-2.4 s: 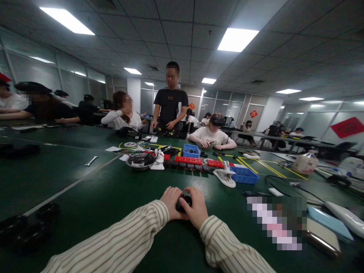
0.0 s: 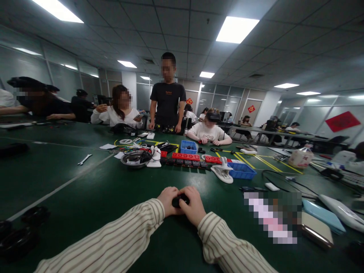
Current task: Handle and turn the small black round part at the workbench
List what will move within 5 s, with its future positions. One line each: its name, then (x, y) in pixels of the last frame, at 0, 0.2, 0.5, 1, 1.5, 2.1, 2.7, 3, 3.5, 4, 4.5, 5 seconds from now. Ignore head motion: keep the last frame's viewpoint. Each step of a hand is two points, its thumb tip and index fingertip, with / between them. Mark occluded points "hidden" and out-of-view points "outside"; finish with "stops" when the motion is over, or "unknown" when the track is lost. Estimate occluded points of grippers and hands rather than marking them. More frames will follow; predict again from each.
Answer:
right hand: (182, 199)/(179, 197) (183, 198)/(178, 196) (179, 194)/(184, 191) (181, 200)/(180, 199) (178, 197)/(184, 190) (183, 202)/(178, 203) (179, 196)/(182, 197) (182, 197)/(179, 196) (181, 194)/(180, 190) (181, 194)/(180, 190) (180, 194)/(180, 190) (178, 196)/(182, 193)

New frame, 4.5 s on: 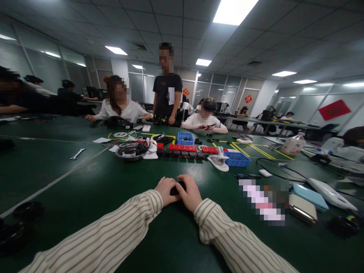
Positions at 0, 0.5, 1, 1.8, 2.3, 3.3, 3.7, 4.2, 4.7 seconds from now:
black round threaded ring: (179, 187) (178, 186) (180, 189) (179, 197) (182, 198) (177, 204) (183, 200) (177, 204) (182, 204)
black round housing part: (174, 191) (173, 190) (175, 194) (176, 199) (177, 201) (175, 207) (179, 206) (175, 206) (178, 206)
left hand: (180, 196)/(178, 188) (179, 197)/(178, 187) (182, 204)/(180, 184) (180, 211)/(186, 196) (181, 212)/(182, 197) (179, 222)/(180, 209) (184, 227)/(191, 192) (180, 224)/(184, 208) (184, 226)/(189, 200)
right hand: (177, 183)/(177, 180) (175, 185)/(179, 182) (178, 186)/(178, 180) (183, 194)/(178, 194) (178, 196)/(179, 195) (181, 201)/(177, 204) (178, 200)/(180, 194) (182, 205)/(177, 208) (174, 203)/(180, 201)

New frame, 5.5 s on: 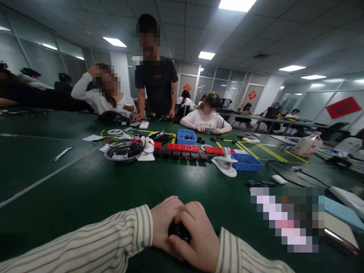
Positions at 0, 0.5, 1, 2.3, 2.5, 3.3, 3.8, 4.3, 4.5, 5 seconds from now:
black round threaded ring: (180, 231) (182, 236) (176, 232) (181, 227) (180, 224) (181, 222) (180, 230) (182, 224) (177, 229) (182, 224)
black round housing part: (174, 233) (176, 238) (172, 233) (176, 231) (175, 227) (175, 225) (174, 230) (175, 227) (172, 230) (176, 227)
left hand: (182, 265)/(187, 224) (180, 259)/(192, 218) unknown
right hand: (171, 236)/(176, 228) (175, 249)/(173, 232) (181, 242)/(173, 237) (172, 238)/(173, 219) (175, 229)/(176, 218) (173, 227)/(177, 217) (181, 242)/(172, 228) (180, 229)/(178, 221) (185, 243)/(175, 234) (174, 227)/(178, 219)

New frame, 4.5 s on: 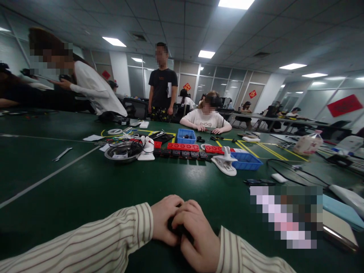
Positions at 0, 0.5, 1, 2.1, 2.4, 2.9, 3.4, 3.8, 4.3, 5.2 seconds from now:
black round threaded ring: (177, 227) (182, 223) (181, 226) (181, 226) (181, 225) (190, 208) (203, 201) stops
black round housing part: (172, 227) (176, 225) (175, 228) (176, 230) (176, 228) (177, 215) (181, 207) (183, 222) outside outside
left hand: (177, 245)/(187, 222) (183, 243)/(186, 215) (181, 252)/(191, 212) (184, 262)/(193, 214) (186, 264)/(192, 215) (180, 231)/(185, 209) (181, 204)/(181, 186) (175, 195)/(178, 181) (177, 196)/(181, 185) (177, 199)/(182, 188)
right hand: (185, 240)/(174, 232) (174, 225)/(177, 217) (177, 234)/(173, 221) (173, 232)/(175, 219) (169, 231)/(177, 217) (187, 210)/(181, 199) (202, 198)/(204, 194) (180, 230)/(171, 212) outside outside

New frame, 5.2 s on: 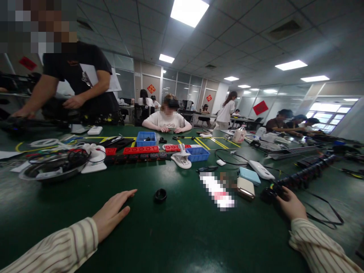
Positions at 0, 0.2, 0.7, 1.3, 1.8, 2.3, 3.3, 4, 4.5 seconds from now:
black round threaded ring: (160, 196) (160, 196) (160, 196) (160, 196) (160, 196) (156, 199) (309, 190) hidden hidden
right hand: (275, 192)/(280, 187) (282, 194)/(288, 190) (264, 189)/(269, 186) (282, 191)/(280, 188) (280, 190)/(275, 185) (148, 202)/(151, 186) (304, 185)/(308, 184) (279, 184)/(283, 187) (288, 187)/(287, 185)

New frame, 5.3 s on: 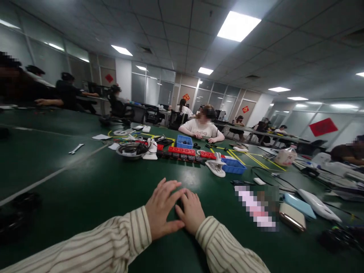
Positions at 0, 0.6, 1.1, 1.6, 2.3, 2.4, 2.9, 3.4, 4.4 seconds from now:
black round part with ring: (10, 227) (106, 226) (145, 225) (178, 202) (179, 206) (179, 206) (173, 208) (177, 208) (179, 209)
right hand: (178, 207)/(178, 197) (175, 204)/(174, 194) (182, 196)/(179, 191) (174, 207)/(179, 197) (176, 206)/(180, 197) (173, 208)/(180, 200) (182, 220)/(175, 221) (174, 208)/(179, 202) (175, 209)/(177, 204)

